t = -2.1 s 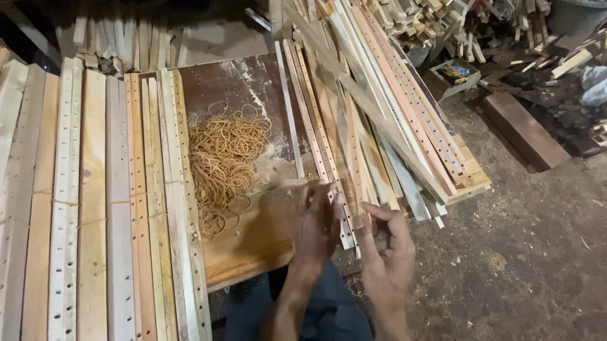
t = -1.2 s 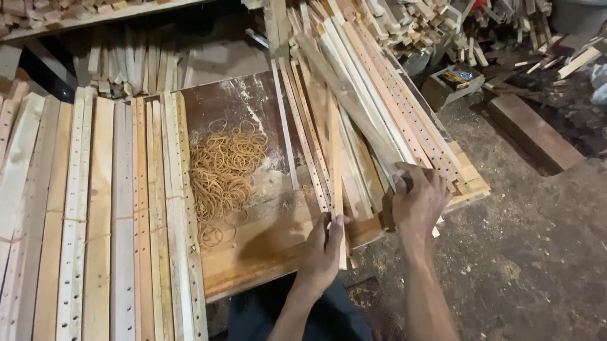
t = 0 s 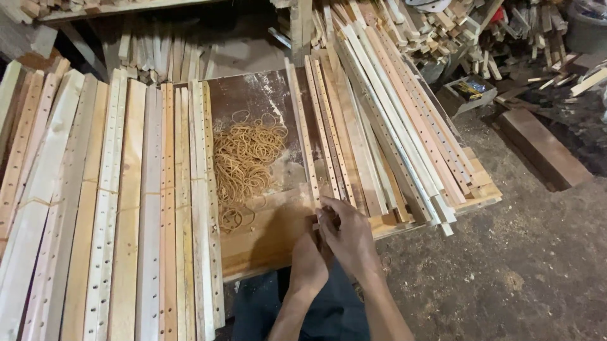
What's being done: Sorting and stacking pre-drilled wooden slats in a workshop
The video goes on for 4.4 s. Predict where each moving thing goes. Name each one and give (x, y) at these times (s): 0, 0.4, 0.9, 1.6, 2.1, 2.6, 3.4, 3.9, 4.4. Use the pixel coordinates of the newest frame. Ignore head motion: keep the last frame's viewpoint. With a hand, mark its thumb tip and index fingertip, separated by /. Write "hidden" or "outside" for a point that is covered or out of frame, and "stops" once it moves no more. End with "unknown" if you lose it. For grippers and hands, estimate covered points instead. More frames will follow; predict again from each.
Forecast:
tan drilled slat: (304, 142) (319, 146) (322, 138) (327, 137) (329, 142) stops
pink drilled slat: hidden hidden hidden hidden (418, 109) (406, 141) (322, 136) (320, 139) (328, 141)
left hand: (330, 221)/(331, 225) (325, 208)/(341, 225) (333, 224)/(334, 191) (369, 206)/(359, 190) (451, 225)/(460, 197) (435, 194)/(399, 180) (348, 208)/(339, 193) (339, 219)/(330, 200) (357, 207)/(344, 193)
right hand: (319, 213)/(321, 198) (338, 217)/(333, 199) (349, 218)/(346, 203) (424, 190)/(424, 180) (457, 195)/(470, 196) (423, 226)/(423, 211) (347, 240)/(347, 229) (356, 255)/(345, 233) (458, 191)/(464, 185)

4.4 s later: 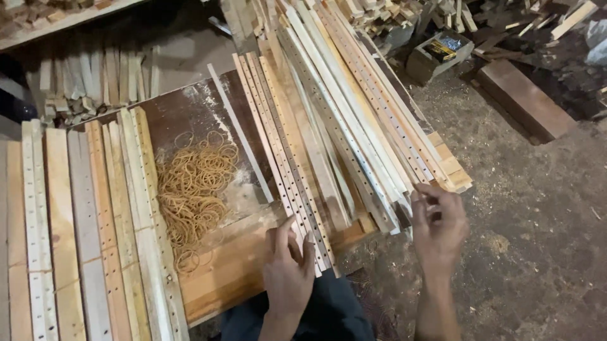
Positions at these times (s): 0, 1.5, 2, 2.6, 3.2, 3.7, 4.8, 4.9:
peach drilled slat: (377, 102) (327, 134) (270, 157) (255, 168) (254, 173) (254, 175) (258, 179) (256, 180)
left hand: (309, 236)/(296, 220) (355, 223)/(327, 203) (305, 243)/(300, 223) (296, 247)/(289, 225) (296, 250)/(297, 232) (292, 253)/(293, 248) (288, 248)/(290, 235) (289, 250)/(289, 247)
right hand: (418, 195)/(424, 188) (358, 254)/(353, 243) (311, 271)/(305, 258) (304, 275)/(301, 263) (309, 269)/(303, 254) (304, 266)/(304, 241) (302, 275)/(299, 253) (302, 276)/(300, 253)

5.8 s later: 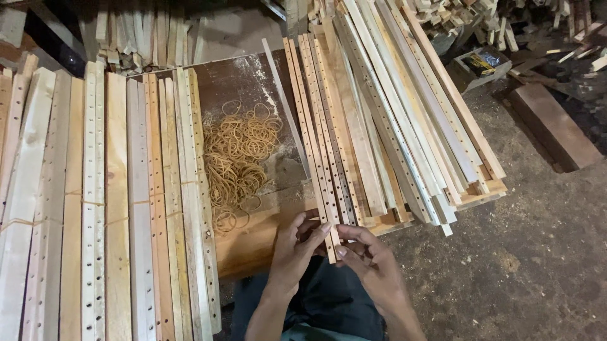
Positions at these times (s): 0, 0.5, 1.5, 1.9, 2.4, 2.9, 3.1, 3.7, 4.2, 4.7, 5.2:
grey-green drilled slat: (381, 121) (381, 121) (381, 121) (381, 121) (381, 121) (380, 122) (382, 121) (375, 117) (377, 112) stops
left hand: (329, 224)/(328, 218) (328, 224)/(327, 218) (333, 227)/(325, 208) (332, 226)/(320, 207) (347, 217)/(319, 194) (351, 213)/(321, 191) (364, 211)/(341, 187) (407, 209)/(406, 196) (408, 208)/(412, 194) (408, 208)/(412, 194) (408, 210)/(408, 199)
right hand: (337, 250)/(335, 230) (338, 252)/(336, 230) (342, 247)/(336, 230) (413, 238)/(413, 236) (414, 230)/(420, 207) (411, 241)/(419, 202) (410, 231)/(415, 201) (434, 209)/(436, 194) (431, 178)/(441, 174) (431, 181)/(439, 177) (428, 174)/(439, 171)

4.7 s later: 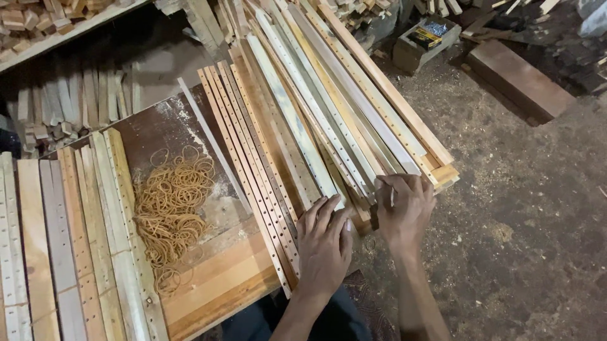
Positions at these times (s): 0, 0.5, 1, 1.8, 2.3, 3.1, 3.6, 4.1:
grey-green drilled slat: (296, 128) (297, 127) (299, 146) stops
peach drilled slat: (243, 182) (243, 182) (241, 181) (224, 186) (227, 190) (218, 201) (265, 139) (302, 140)
pale white drilled slat: (329, 109) (325, 109) (330, 125) (238, 174) (221, 179) (219, 179) (210, 180) (210, 180)
left hand: (348, 225)/(351, 209) (349, 227)/(350, 214) (283, 244)/(278, 228) (260, 257)/(250, 241) (262, 251)/(246, 231) (238, 259)/(230, 241) (297, 264)/(294, 243) (265, 251)/(259, 234)
right hand: (377, 185)/(384, 178) (372, 179)/(383, 173) (380, 174)/(380, 177) (301, 263)/(304, 257) (289, 277)/(285, 271) (275, 275)/(278, 273) (310, 255)/(299, 234) (341, 213)/(349, 190)

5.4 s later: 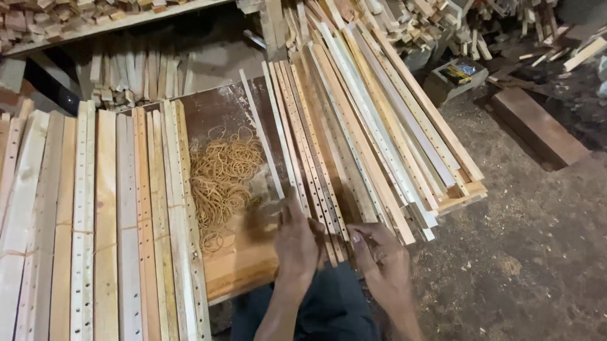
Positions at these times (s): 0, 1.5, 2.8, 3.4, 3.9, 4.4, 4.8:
pink drilled slat: (302, 166) (64, 286) (73, 307) outside outside outside (268, 325)
pale white drilled slat: (287, 147) (54, 189) (74, 255) outside outside (223, 337) (261, 319)
tan rubber band: hidden hidden hidden (283, 292) (309, 272) (324, 250) (307, 259)
left hand: (302, 220)/(289, 183) (280, 267)/(268, 244) (267, 272)/(279, 273) (241, 296)/(223, 292) (226, 307)/(195, 310) (245, 337)/(228, 307) outside/(326, 322)
right hand: (360, 237)/(350, 225) (273, 265)/(273, 249) (342, 248)/(339, 222) (280, 285)/(270, 255) (303, 283)/(309, 246) (315, 263)/(314, 243) (306, 254)/(298, 236)

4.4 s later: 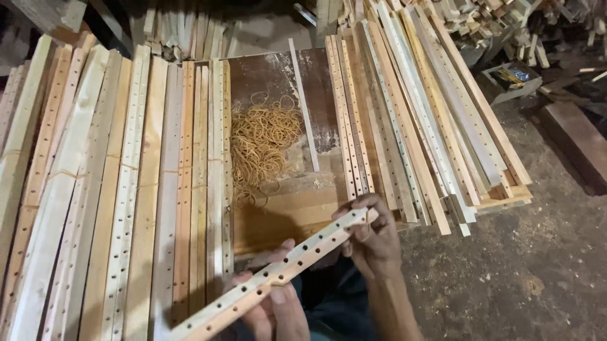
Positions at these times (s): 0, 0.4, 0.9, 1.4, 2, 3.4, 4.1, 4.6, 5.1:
pink drilled slat: (275, 284) (321, 264) (318, 240) (309, 243) (309, 236) (337, 229) (314, 230) (309, 205) (365, 194)
pale white drilled slat: (268, 275) (308, 262) (313, 229) (304, 232) (299, 228) (329, 222) (307, 225) (299, 202) (357, 186)
tan rubber band: (368, 218) (351, 222) (328, 229) (317, 222) hidden (362, 177) (344, 167) (290, 232) (372, 159)
left hand: (279, 287)/(265, 256) (377, 306)/(373, 279) (311, 266)/(311, 242) (317, 248)/(300, 245) (303, 254)/(297, 241) (318, 272)/(301, 257) (304, 268)/(288, 252) (293, 252)/(288, 236) (310, 277)/(297, 278)
right hand: (357, 228)/(357, 210) (354, 215)/(347, 197) (320, 227)/(323, 191) (307, 234)/(323, 182) (320, 251)/(315, 224) (371, 182)/(390, 151) (352, 173)/(354, 167) (296, 240)/(292, 244) (377, 173)/(377, 176)

